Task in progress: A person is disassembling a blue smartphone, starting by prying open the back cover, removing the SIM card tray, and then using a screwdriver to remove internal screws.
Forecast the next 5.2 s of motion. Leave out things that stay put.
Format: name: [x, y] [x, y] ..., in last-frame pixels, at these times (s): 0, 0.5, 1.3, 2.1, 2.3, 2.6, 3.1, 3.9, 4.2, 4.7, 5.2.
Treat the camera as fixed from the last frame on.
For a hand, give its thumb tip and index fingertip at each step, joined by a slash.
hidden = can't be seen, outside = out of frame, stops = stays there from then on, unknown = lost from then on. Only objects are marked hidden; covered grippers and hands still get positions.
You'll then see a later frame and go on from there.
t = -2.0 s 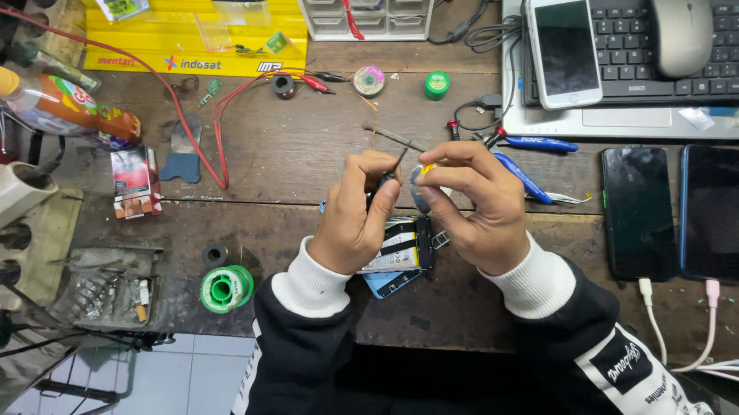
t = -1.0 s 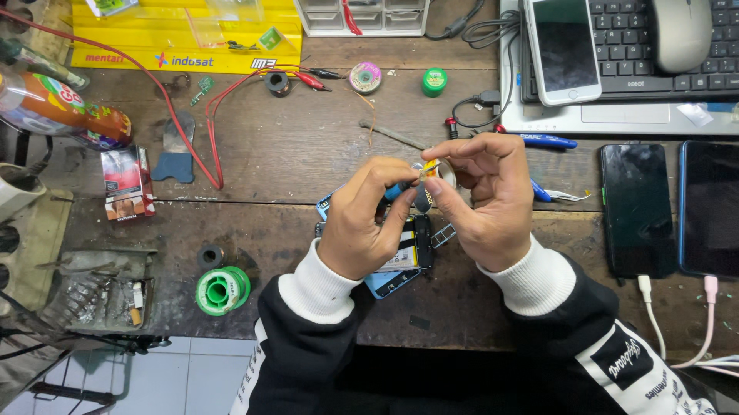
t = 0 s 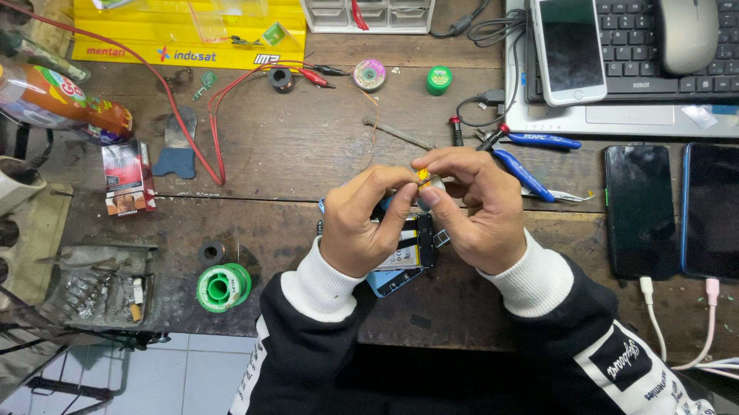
small roll of amber tape: [430, 180] [432, 185] [426, 198] [430, 188] [430, 190] [429, 184] [429, 173] [429, 184] [432, 187] [436, 199] [439, 202]
light blue screwdriver handle: [387, 203] [386, 204] [377, 207] [378, 217] [378, 217] [378, 215] [379, 213] [381, 216] [381, 219] [384, 219] [387, 218]
left hand: [412, 184]/[420, 185] [414, 183]/[424, 185] [396, 179]/[405, 180] [407, 191]/[411, 199] [405, 190]/[410, 196] [405, 189]/[410, 195] [407, 185]/[412, 190] [413, 189]/[414, 195] [415, 193]/[417, 197] [403, 191]/[409, 191] [423, 198]/[423, 178]
right hand: [426, 188]/[435, 168] [423, 189]/[428, 175] [409, 207]/[411, 175] [422, 197]/[417, 171] [422, 199]/[418, 173] [422, 199]/[418, 176] [429, 191]/[419, 195] [424, 200]/[428, 174] [422, 204]/[422, 186] [420, 200]/[414, 191] [423, 198]/[412, 194]

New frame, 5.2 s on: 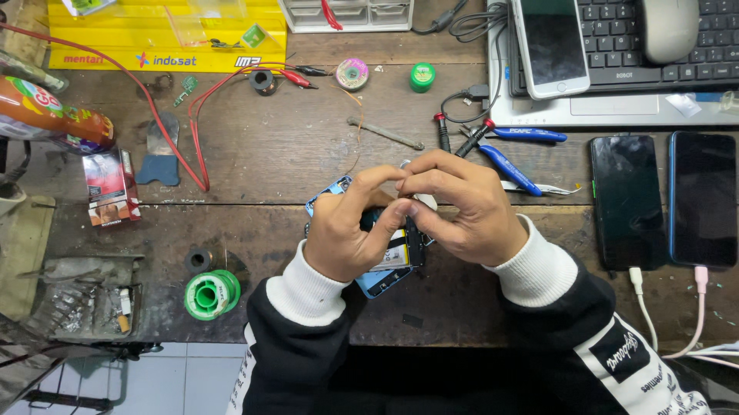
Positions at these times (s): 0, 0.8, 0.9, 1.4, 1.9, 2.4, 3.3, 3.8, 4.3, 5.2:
small roll of amber tape: [421, 201] [420, 198] [413, 203] [412, 202] [414, 198] [412, 194] [406, 188] [401, 187] [403, 187] [413, 180]
left hand: [405, 198]/[404, 177] [396, 187]/[398, 195] [394, 186]/[397, 194] [388, 184]/[390, 195] [386, 184]/[390, 192] [388, 188]/[390, 197] [393, 198]/[372, 187] [395, 203]/[369, 187] [389, 200]/[357, 172] [405, 198]/[406, 198]
right hand: [405, 198]/[394, 193] [405, 201]/[395, 188] [403, 208]/[395, 187] [403, 210]/[395, 187] [404, 209]/[397, 187] [404, 206]/[398, 176] [402, 204]/[399, 170] [405, 208]/[397, 194] [403, 205]/[398, 192] [407, 195]/[403, 186]

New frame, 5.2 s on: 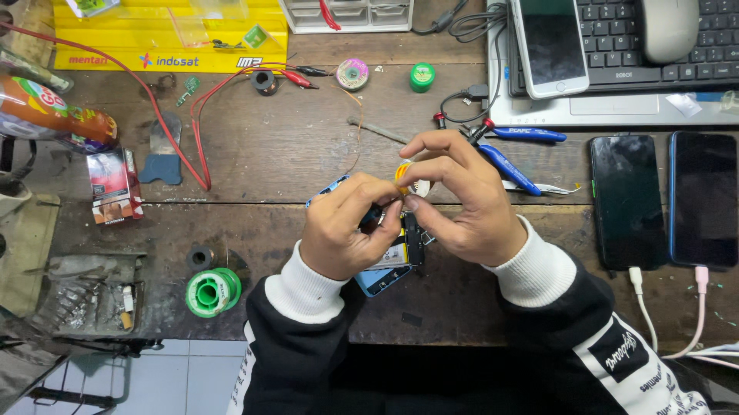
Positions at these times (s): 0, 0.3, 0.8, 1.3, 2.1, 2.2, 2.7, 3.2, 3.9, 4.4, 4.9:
small roll of amber tape: [412, 179] [413, 187] [414, 196] [409, 198] [405, 196] [406, 197] [413, 198] [416, 199] [365, 155] [363, 153] [386, 156]
light blue screwdriver handle: [371, 217] [370, 216] [365, 219] hidden hidden hidden [360, 222] [364, 219] [356, 223] [351, 225] [367, 222]
blue-handled flush cutters: [510, 150] [510, 150] [510, 150] [510, 150] [510, 150] [510, 150] [510, 150] [510, 150] [510, 150] [534, 161] [460, 179]
silver curved tweezers: [544, 188] [544, 188] [544, 188] [544, 188] [544, 188] [544, 188] [544, 188] [544, 188] [544, 188] [540, 190] [530, 182]
left hand: [404, 196]/[405, 197] [399, 195]/[395, 199] [395, 196]/[395, 200] [394, 195]/[389, 198] [387, 191]/[386, 195] [388, 191]/[386, 196] [393, 196]/[396, 198] [392, 193]/[393, 198] [342, 164]/[340, 170] [340, 162]/[337, 162] [361, 163]/[358, 158]
right hand: [406, 193]/[402, 185] [406, 199]/[400, 188] [402, 205]/[395, 188] [399, 207]/[391, 185] [394, 209]/[385, 181] [393, 210]/[382, 178] [399, 211]/[388, 185] [399, 211]/[390, 183] [525, 148]/[542, 140] [545, 154]/[561, 169] [497, 195]/[462, 197]

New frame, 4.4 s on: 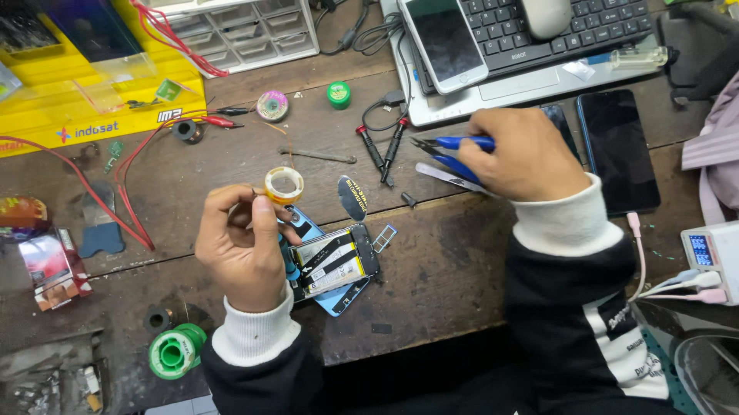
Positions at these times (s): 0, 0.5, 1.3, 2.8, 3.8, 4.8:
small roll of amber tape: [283, 184] [310, 181] [319, 179] [305, 171] [311, 170] [324, 175]
light blue screwdriver handle: [288, 256] [306, 248] [318, 234] [326, 232] [329, 230] [337, 237]
blue-handled flush cutters: [455, 152] [368, 193] [340, 214] stops
thin metal screwdriver bit: hidden [284, 184] [288, 186] [283, 190] [293, 188] [304, 190]
silver curved tweezers: [460, 181] [420, 186] stops
left hand: [261, 198]/[258, 198] [286, 193]/[283, 188] [290, 195]/[286, 191] [286, 200]/[281, 203] [294, 198]/[290, 205] [305, 197]/[303, 197]
right hand: [463, 144]/[482, 154] [402, 201]/[377, 208] [349, 229]/[335, 218] [351, 227]/[352, 227] [345, 226]/[348, 225] [348, 211]/[338, 212]

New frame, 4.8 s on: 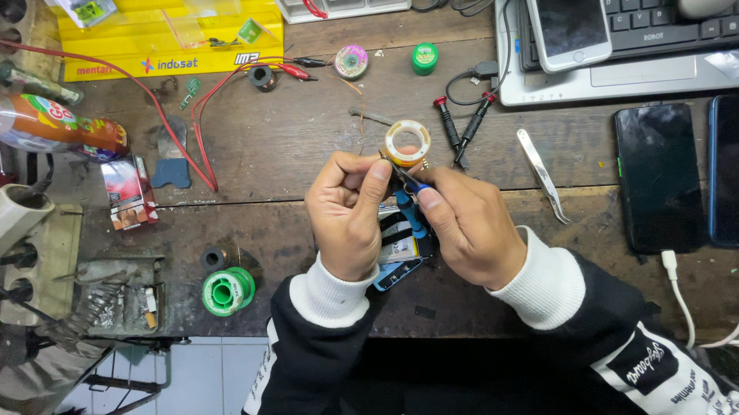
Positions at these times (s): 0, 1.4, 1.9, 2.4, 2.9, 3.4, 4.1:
small roll of amber tape: [406, 143] [412, 147] [444, 152] [412, 147] [382, 143] stops
blue-handled flush cutters: [418, 187] [431, 190] [436, 181] [450, 166] [441, 174] [431, 180] [432, 185]
thin metal screwdriver bit: [382, 156] [387, 159] [383, 158] [379, 151] [390, 162] [390, 164] [396, 165]
left hand: [383, 164]/[379, 163] [383, 167]/[381, 161] [380, 165]/[382, 162] [374, 159]/[374, 155] [389, 171]/[387, 172] stops
right hand: [429, 186]/[413, 185] [426, 190]/[434, 198] [430, 184]/[439, 189] [444, 164]/[429, 151] [436, 187]/[427, 155] [427, 192]/[418, 163] [426, 195]/[422, 180]

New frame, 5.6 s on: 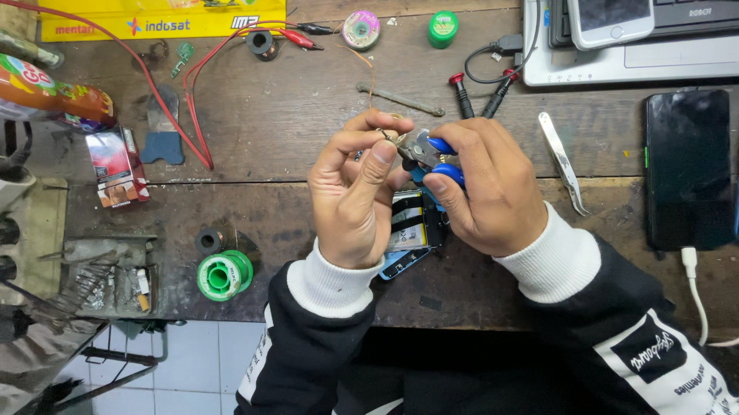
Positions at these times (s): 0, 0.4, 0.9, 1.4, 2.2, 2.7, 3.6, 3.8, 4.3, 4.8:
light blue screwdriver handle: [420, 181] [420, 181] [421, 180] [423, 180] [422, 180] [430, 200] [406, 188] [376, 180] [363, 201] [370, 204]
blue-handled flush cutters: [438, 158] [438, 159] [437, 159] [437, 159] [435, 160] [439, 169] [488, 124] [509, 124] [545, 135] [548, 136]
thin metal screwdriver bit: [387, 136] [386, 138] [390, 139] [391, 138] [390, 137] [397, 139] [360, 122] [310, 117] [325, 117] [328, 127]
left hand: [389, 148]/[384, 149] [387, 148]/[384, 148] [392, 150]/[390, 148] [393, 150]/[391, 150] [391, 148]/[388, 148] [399, 149]/[396, 150] [358, 134]/[360, 133] [310, 128]/[320, 126] [331, 130]/[332, 133] [350, 138]/[350, 131]
right hand: [432, 178]/[435, 136] [434, 178]/[433, 137] [434, 178]/[433, 140] [434, 177]/[433, 142] [432, 178]/[431, 144] [435, 182]/[439, 163] [477, 132]/[480, 102] [485, 137]/[502, 97] [533, 157]/[545, 110] [535, 158]/[552, 111]

